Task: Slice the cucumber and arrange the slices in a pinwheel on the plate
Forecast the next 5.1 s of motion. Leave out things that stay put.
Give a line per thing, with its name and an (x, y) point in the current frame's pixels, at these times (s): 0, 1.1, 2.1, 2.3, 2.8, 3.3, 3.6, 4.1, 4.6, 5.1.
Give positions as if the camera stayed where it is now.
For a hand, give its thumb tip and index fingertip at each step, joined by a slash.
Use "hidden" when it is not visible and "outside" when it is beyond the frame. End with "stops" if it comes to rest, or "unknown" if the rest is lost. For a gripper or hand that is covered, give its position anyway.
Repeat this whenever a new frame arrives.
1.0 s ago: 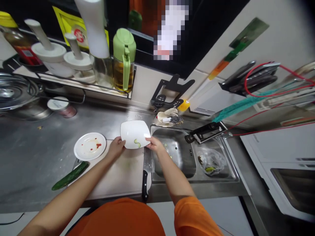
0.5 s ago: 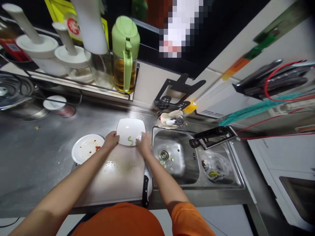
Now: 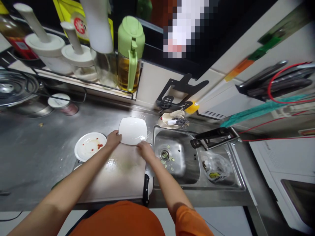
cucumber: hidden (81, 177) (127, 169) (128, 171) (125, 164) (123, 168) (122, 174) (127, 169) (128, 166) (129, 165)
black-handled knife: (147, 176) (150, 166) (135, 168) (136, 167) (135, 163) (131, 163) (132, 164) (131, 164) (133, 171) (133, 171)
left hand: (121, 135)/(121, 134) (88, 175)/(85, 167) (124, 171)/(125, 163) (124, 170)/(126, 163) (121, 169)/(122, 159) (123, 169)/(123, 160) (120, 164)/(120, 157) (125, 168)/(127, 162) stops
right hand: (146, 148)/(142, 147) (147, 178)/(149, 171) (141, 184)/(138, 175) (142, 183)/(139, 173) (141, 179)/(139, 175) (141, 179)/(137, 173) (142, 177)/(137, 171) (140, 178)/(136, 172) (144, 190)/(138, 182) (144, 190)/(139, 183)

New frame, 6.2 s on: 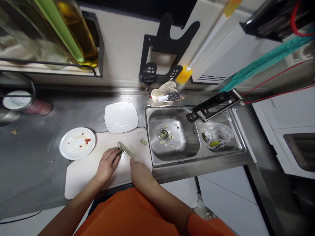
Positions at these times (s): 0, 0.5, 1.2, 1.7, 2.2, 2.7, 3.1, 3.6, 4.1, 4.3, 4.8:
black-handled knife: (127, 153) (125, 150) (129, 158) (128, 157) (125, 151) (127, 151) (129, 155) (130, 159) (128, 156) (126, 155) (124, 151)
right hand: (137, 167)/(132, 163) (135, 163)/(130, 159) (141, 173)/(136, 170) (139, 171)/(134, 168) (133, 164)/(129, 161) (136, 163)/(132, 159) (140, 169)/(135, 166) (141, 173)/(136, 171) (139, 170)/(134, 168) (137, 167)/(132, 166) (133, 162)/(129, 160)

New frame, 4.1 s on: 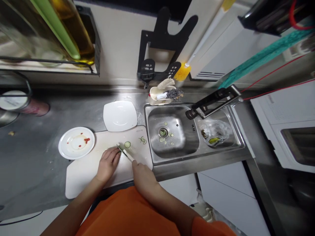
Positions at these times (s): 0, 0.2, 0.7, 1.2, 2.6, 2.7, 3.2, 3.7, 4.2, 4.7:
black-handled knife: (128, 155) (126, 153) (124, 149) (128, 153) (124, 149) (123, 148) (128, 151) (129, 157) (128, 156) (124, 150)
right hand: (140, 168)/(135, 167) (137, 165)/(133, 164) (134, 161)/(130, 159) (141, 166)/(136, 163) (133, 161)/(129, 159) (132, 160)/(129, 159) (139, 164)/(134, 161) (141, 171)/(136, 169) (140, 170)/(135, 168) (133, 162)/(130, 161)

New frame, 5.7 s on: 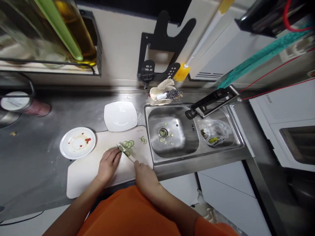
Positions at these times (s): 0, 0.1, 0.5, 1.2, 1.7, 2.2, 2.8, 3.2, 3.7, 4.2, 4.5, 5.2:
black-handled knife: (129, 155) (130, 155) (130, 156) (143, 169) (140, 158) (128, 154) (128, 154) (128, 155) (126, 152) (123, 149) (126, 148) (129, 156)
round cucumber slice: (127, 153) (128, 154) (128, 156) (130, 158) (134, 148) stops
right hand: (141, 168)/(136, 167) (141, 169)/(137, 168) (142, 169)/(136, 168) (161, 174)/(154, 174) (156, 169)/(150, 165) (140, 167)/(135, 165) (140, 170)/(135, 167) (140, 169)/(135, 168) (137, 166)/(132, 164) (132, 160)/(129, 159) (136, 161)/(132, 158) (141, 169)/(136, 168)

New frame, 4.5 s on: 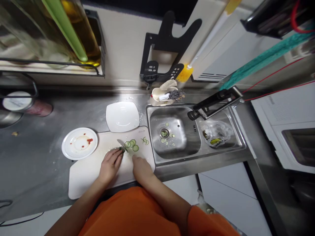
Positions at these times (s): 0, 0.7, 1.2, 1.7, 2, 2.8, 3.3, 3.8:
black-handled knife: (127, 149) (131, 157) (130, 157) (126, 151) (124, 149) (130, 156) (130, 157) (128, 155)
right hand: (138, 162)/(134, 160) (143, 171)/(138, 170) (142, 170)/(137, 169) (138, 165)/(133, 164) (134, 161)/(130, 159) (142, 169)/(137, 168) (143, 171)/(138, 170) (139, 168)/(135, 167)

